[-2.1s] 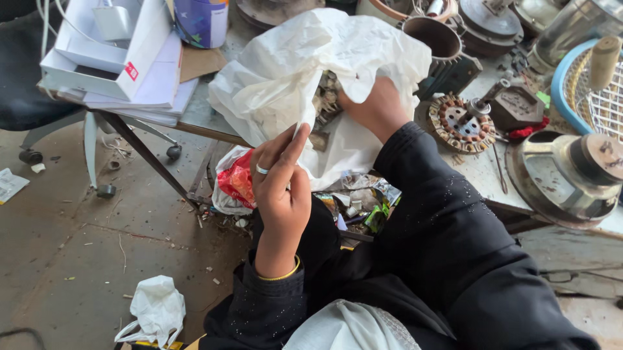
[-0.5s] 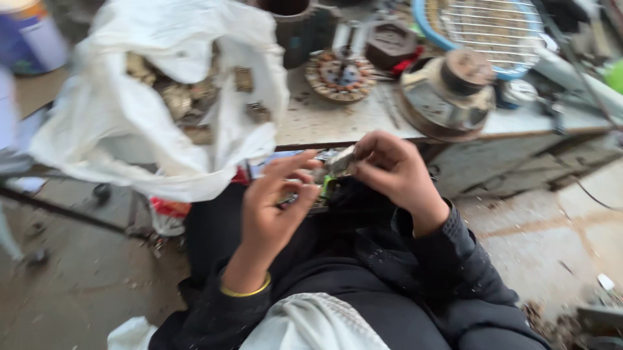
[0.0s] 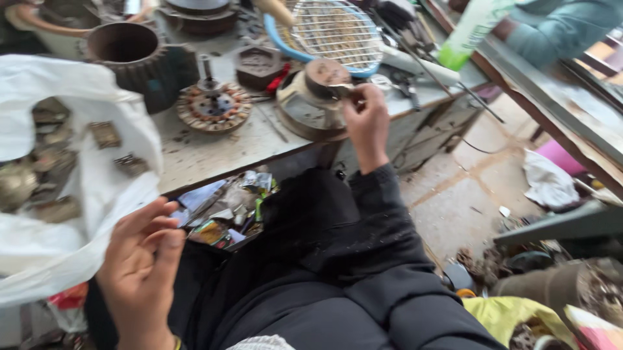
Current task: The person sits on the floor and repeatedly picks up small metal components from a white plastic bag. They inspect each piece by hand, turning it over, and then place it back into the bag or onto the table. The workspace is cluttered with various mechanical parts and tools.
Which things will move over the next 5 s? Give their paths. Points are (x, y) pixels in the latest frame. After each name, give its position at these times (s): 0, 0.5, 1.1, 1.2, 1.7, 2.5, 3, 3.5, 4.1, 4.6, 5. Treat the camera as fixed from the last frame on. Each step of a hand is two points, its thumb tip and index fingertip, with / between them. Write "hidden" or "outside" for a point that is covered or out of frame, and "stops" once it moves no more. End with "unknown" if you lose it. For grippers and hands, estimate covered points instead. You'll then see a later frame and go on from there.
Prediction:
white plastic bag: (58, 170) (58, 170) (58, 170) (58, 170) (58, 170) (9, 187) (25, 187) (71, 171) (48, 180) (89, 159) (62, 171)
small rectangular metal piece: (341, 90) (343, 89) (338, 86) (337, 86) (337, 89) (155, 156) hidden hidden hidden hidden hidden
tarnished brass plate: (14, 185) (14, 185) (14, 185) (14, 185) (14, 185) (14, 185) (14, 185) (14, 185) (45, 199) (75, 160) (99, 128)
left hand: (177, 231)/(159, 203) (126, 245)/(106, 229) (41, 286)/(48, 281) (41, 285)/(49, 278) unknown
right hand: (345, 97)/(351, 94) (345, 98)/(354, 95) (334, 98)/(347, 95) (330, 100)/(345, 95) (333, 96)/(349, 85) (152, 161)/(149, 150) (111, 169)/(98, 146) (123, 149)/(129, 138) (100, 209)/(46, 166) (150, 97)/(148, 93) (109, 166)/(77, 141)

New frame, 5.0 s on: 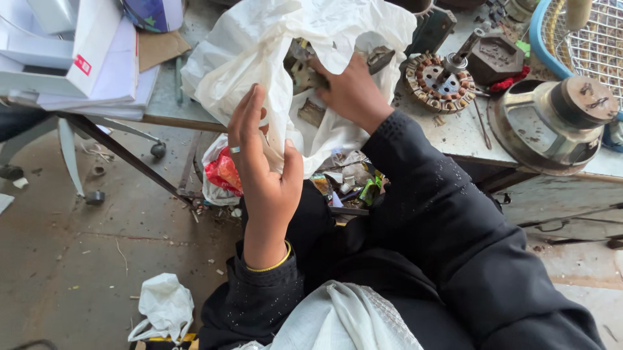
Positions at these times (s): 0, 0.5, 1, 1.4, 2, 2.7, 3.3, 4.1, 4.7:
small silvery metal component: hidden hidden hidden (355, 112) (437, 205) (450, 234) (476, 247) (496, 280) (494, 277)
left hand: (284, 144)/(257, 95) (283, 145)/(263, 94) (294, 144)/(281, 111) (312, 162)/(305, 148) (436, 224)/(444, 188) (440, 235)/(440, 224) (470, 250)/(472, 243) (502, 256)/(508, 265) (498, 263)/(500, 264)
right hand: (319, 89)/(314, 56) (362, 67)/(350, 54) (308, 80)/(307, 62) (369, 118)/(371, 106) (440, 198)/(441, 190) (474, 255)/(472, 241) (490, 265)/(486, 256) (522, 284)/(524, 278) (522, 280)/(538, 276)

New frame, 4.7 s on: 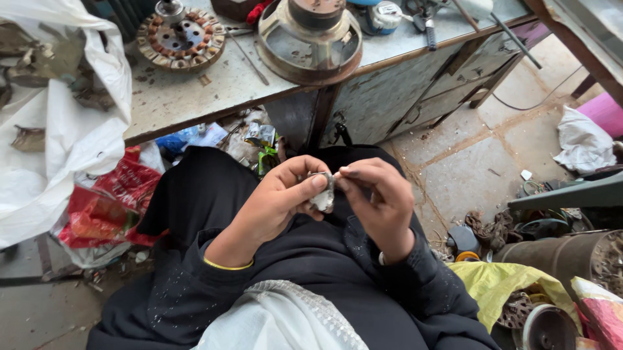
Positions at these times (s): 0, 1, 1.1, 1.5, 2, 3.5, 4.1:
small silvery metal component: (323, 192) (326, 200) (327, 203) (333, 207) (331, 200) (325, 169) (322, 173)
left hand: (319, 179)/(327, 177) (323, 183)/(336, 185) (326, 187)/(341, 190) (330, 192)/(347, 198) (329, 197)/(336, 190) (328, 183)/(323, 151) (317, 184)/(326, 152)
right hand: (344, 180)/(347, 171) (347, 184)/(351, 180) (348, 188)/(351, 183) (349, 192)/(356, 187) (352, 189)/(353, 183) (341, 183)/(346, 177) (330, 187)/(334, 181)

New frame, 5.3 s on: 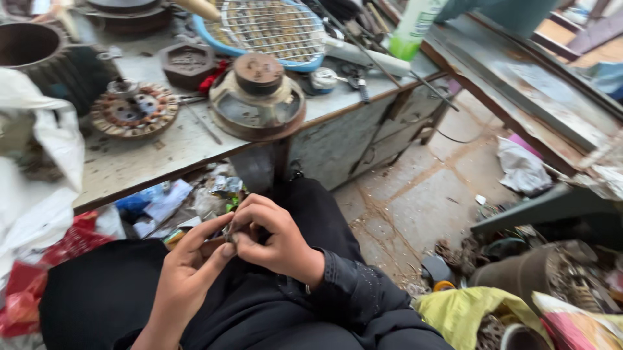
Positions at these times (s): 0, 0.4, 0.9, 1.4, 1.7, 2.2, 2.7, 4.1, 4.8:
small silvery metal component: (220, 240) (187, 247) (184, 247) (193, 245) (196, 251) (199, 255) (192, 256) (178, 251) (171, 252)
thin metal pin: hidden hidden hidden hidden hidden hidden hidden (207, 207) (272, 70)
left hand: (229, 251)/(229, 220) (193, 256)/(181, 229) (190, 263)/(176, 232) (193, 261)/(190, 224) (190, 259)/(198, 226) (187, 261)/(204, 232) (200, 270)/(211, 240) (178, 252)/(198, 246) (173, 253)/(192, 246)
right hand: (237, 237)/(235, 227) (204, 250)/(206, 245) (203, 251)/(198, 247) (205, 245)/(197, 237) (205, 240)/(198, 235) (204, 238)/(202, 235) (211, 232)/(209, 228) (215, 195)/(219, 199) (268, 53)/(271, 51)

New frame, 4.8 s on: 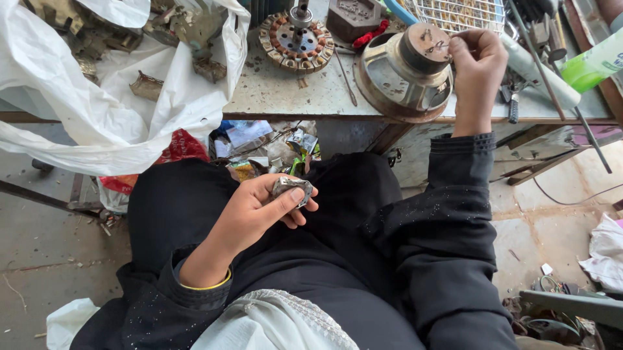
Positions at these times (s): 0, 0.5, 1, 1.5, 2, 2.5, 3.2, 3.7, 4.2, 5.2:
small silvery metal component: (293, 191) (299, 172) (312, 181) (315, 176) (320, 171) (313, 177) (303, 184) (305, 194) (303, 185) (303, 181)
left hand: (297, 192)/(310, 194) (299, 186)/(313, 159) (310, 193)/(319, 171) (295, 180)/(299, 166) (305, 195)/(308, 169) (297, 182)/(297, 177) (290, 178)/(294, 170) (296, 189)/(302, 178) (293, 184)/(293, 169) (300, 184)/(295, 172)
right hand: (455, 38)/(459, 37) (445, 66)/(444, 56) (322, 180)/(315, 157) (326, 178)/(320, 154) (328, 175)/(335, 160) (319, 192)/(321, 164) (319, 190)/(312, 183) (316, 196)/(316, 192) (325, 177)/(321, 170) (320, 182)/(324, 176)

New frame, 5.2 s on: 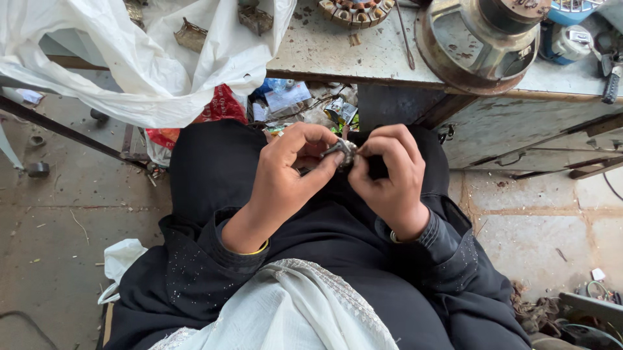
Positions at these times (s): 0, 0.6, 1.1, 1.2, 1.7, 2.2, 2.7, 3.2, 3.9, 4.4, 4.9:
small silvery metal component: (342, 153) (342, 163) (332, 168) (333, 171) (341, 176) (346, 175) (345, 173) (344, 172) (335, 169) (308, 175) (297, 178)
left hand: (338, 155)/(334, 141) (334, 162)/(333, 146) (326, 159)/(333, 150) (328, 163)/(335, 154) (331, 172)/(335, 155) (334, 165)/(346, 151) (337, 161)/(346, 155) (327, 155)/(346, 152) (335, 174)/(338, 162) (314, 178)/(315, 164) (301, 183)/(301, 175)
right hand: (359, 155)/(366, 149) (362, 170)/(356, 159) (340, 179)/(340, 169) (339, 181)/(342, 170) (356, 177)/(361, 164) (366, 172)/(368, 166) (353, 177)/(360, 160) (359, 176)/(368, 165) (352, 173)/(357, 161) (334, 188)/(339, 177) (327, 191)/(331, 182)

